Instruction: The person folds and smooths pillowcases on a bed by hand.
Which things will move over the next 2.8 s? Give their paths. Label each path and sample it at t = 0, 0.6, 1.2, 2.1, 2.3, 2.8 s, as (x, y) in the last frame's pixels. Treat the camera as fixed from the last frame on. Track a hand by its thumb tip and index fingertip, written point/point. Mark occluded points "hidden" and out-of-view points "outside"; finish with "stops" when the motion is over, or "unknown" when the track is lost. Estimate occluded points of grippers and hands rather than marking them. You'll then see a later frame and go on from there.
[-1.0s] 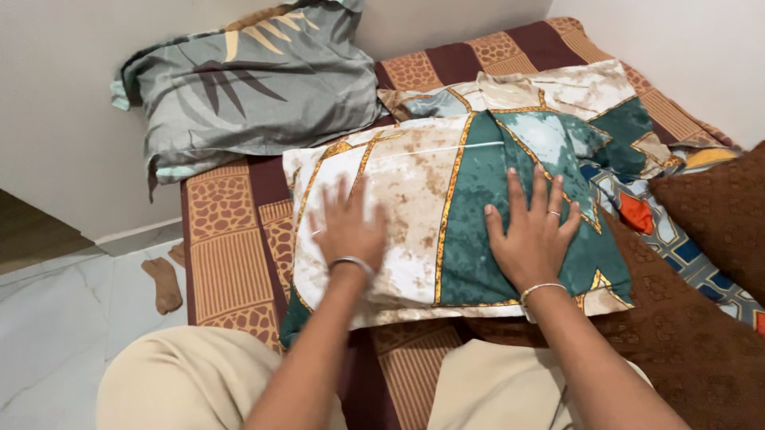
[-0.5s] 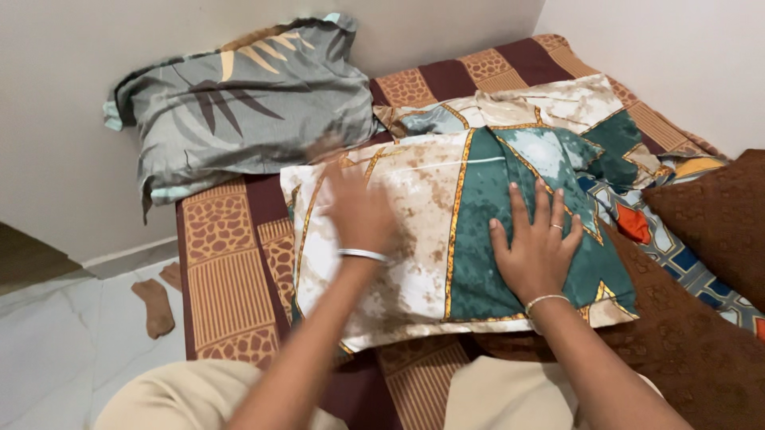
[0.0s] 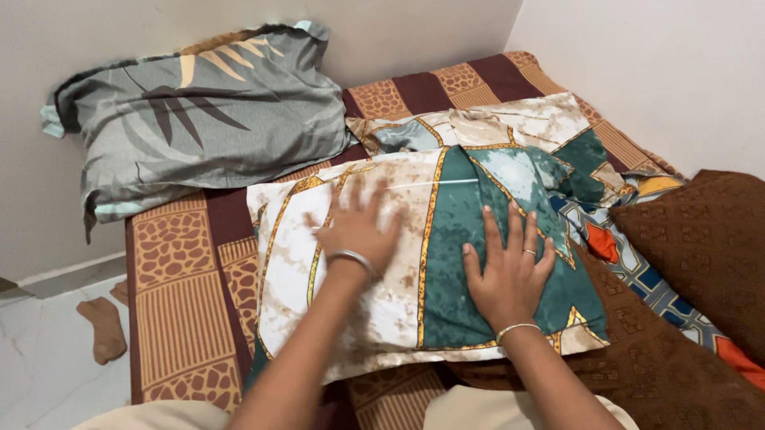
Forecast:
left hand: (399, 214)/(380, 181) (372, 182)/(360, 165) (393, 177)/(377, 162) (313, 197)/(297, 194) (325, 212)/(306, 196) (327, 227)/(298, 213)
right hand: (469, 246)/(487, 209) (468, 190)/(476, 191) (453, 205)/(453, 166) (469, 167)/(474, 111) (482, 177)/(463, 134) (478, 195)/(473, 180)

